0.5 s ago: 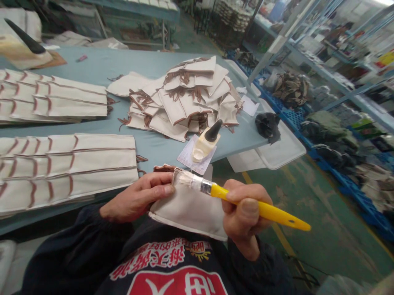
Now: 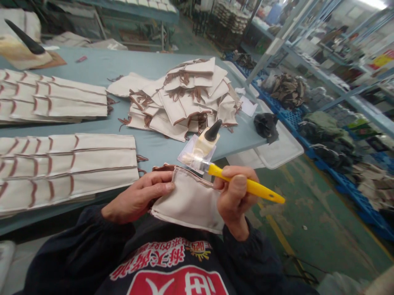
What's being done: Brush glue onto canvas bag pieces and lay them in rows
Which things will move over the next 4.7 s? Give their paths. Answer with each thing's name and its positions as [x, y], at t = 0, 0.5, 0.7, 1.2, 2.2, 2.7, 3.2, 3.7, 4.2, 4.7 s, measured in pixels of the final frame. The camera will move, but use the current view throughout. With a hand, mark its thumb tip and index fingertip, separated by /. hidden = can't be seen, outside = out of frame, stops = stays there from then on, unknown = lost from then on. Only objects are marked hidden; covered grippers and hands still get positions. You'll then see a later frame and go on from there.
yellow-handled glue brush: [229, 177] [229, 163] [222, 164] [215, 189] [235, 194] [228, 198] [221, 201] [255, 244] [244, 199] [236, 190]
cream canvas bag piece with brown trim: [188, 201] [198, 192] [196, 191] [180, 188] [193, 190] [196, 203] [189, 202] [193, 201] [181, 180] [178, 179]
left hand: [180, 188]/[188, 187] [178, 201]/[181, 206] [181, 207]/[180, 219] [172, 195]/[168, 209] [187, 195]/[194, 195] [186, 201]/[191, 198] [183, 200]/[188, 195] [179, 201]/[182, 192] [170, 192]/[175, 200] [163, 195]/[171, 204]
right hand: [230, 179]/[217, 179] [229, 163]/[222, 161] [224, 161]/[217, 159] [224, 182]/[210, 191] [250, 186]/[236, 198] unknown

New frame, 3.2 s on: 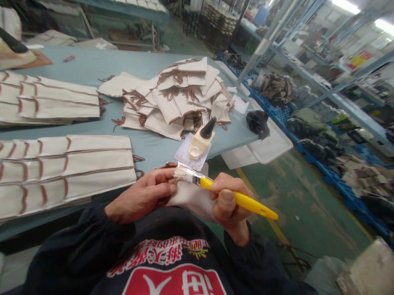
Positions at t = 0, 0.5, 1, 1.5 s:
yellow-handled glue brush: [220, 190] [253, 221] [242, 185] [233, 179]
cream canvas bag piece with brown trim: [190, 193] [194, 192] [181, 175] [178, 174]
left hand: [185, 192]/[189, 188] [181, 192]/[183, 185] [171, 186]/[176, 194] [164, 189]/[173, 197]
right hand: [219, 194]/[211, 195] [242, 230]/[233, 216] [251, 180]/[233, 189] [241, 165]/[227, 179]

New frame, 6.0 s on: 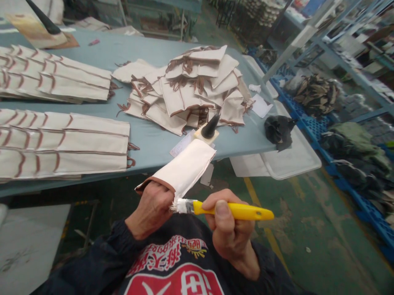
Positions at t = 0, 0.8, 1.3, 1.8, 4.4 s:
yellow-handled glue brush: [220, 210] [227, 167] [210, 168] [205, 166] [202, 143]
cream canvas bag piece with brown trim: [183, 170] [185, 171] [187, 160] [183, 157] [113, 167]
left hand: [168, 198]/[174, 202] [187, 177]/[183, 168] [193, 172]/[185, 183] [194, 171]/[190, 167] [152, 103]/[153, 106]
right hand: [214, 201]/[202, 208] [237, 159]/[222, 165] [221, 157]/[206, 167] [219, 153]/[207, 163] [212, 134]/[203, 143]

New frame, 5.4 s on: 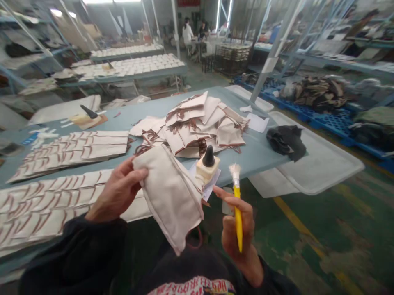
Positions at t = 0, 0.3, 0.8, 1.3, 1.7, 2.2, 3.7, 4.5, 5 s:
yellow-handled glue brush: [238, 206] [217, 187] [172, 233] outside outside outside outside outside outside
cream canvas bag piece with brown trim: [165, 192] [159, 236] [120, 277] [174, 248] outside [172, 286] [153, 261] [150, 254] [150, 250]
right hand: [225, 217]/[224, 204] [197, 203]/[198, 188] [152, 235]/[168, 235] [198, 279]/[221, 257] outside outside outside outside outside

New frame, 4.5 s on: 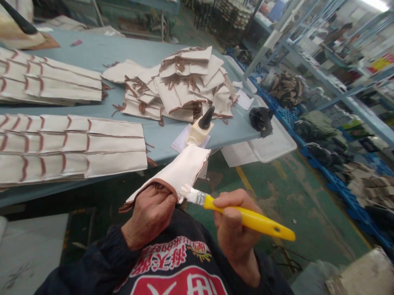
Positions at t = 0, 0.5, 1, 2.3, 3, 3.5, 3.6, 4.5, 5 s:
yellow-handled glue brush: [231, 211] [223, 217] [232, 197] hidden [250, 201] [234, 213] [235, 199] [252, 160] [231, 234]
cream canvas bag piece with brown trim: [177, 175] [175, 174] [183, 175] [209, 207] [208, 205] [206, 198] [204, 199] [201, 187] [192, 183]
left hand: [170, 196]/[179, 202] [168, 198]/[179, 206] [175, 197]/[182, 204] [213, 200]/[211, 193] [209, 200]/[209, 191] [210, 194]/[209, 190] [208, 194]/[210, 189] [194, 196]/[197, 206] [186, 198]/[187, 211]
right hand: [226, 212]/[214, 213] [221, 208]/[209, 213] [236, 190]/[222, 203] unknown

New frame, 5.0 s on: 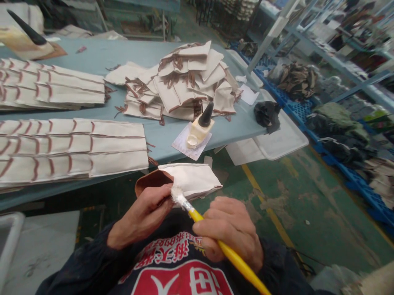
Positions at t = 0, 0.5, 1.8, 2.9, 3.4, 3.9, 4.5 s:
yellow-handled glue brush: [215, 236] [231, 211] [218, 200] [213, 166] [208, 212] [229, 196] [219, 158]
cream canvas bag piece with brown trim: [185, 182] [183, 195] [186, 183] [185, 177] [184, 183] [182, 182] [184, 187]
left hand: [178, 197]/[179, 210] [176, 204]/[184, 210] [179, 196]/[181, 208] [182, 185]/[190, 187] [181, 187]/[186, 194] [179, 187]/[187, 188] [173, 178]/[179, 180]
right hand: [202, 239]/[194, 230] [219, 216]/[207, 216] [217, 188]/[203, 199] [221, 150]/[210, 167] [202, 205]/[194, 208] [219, 201]/[211, 191] [219, 154]/[212, 153]

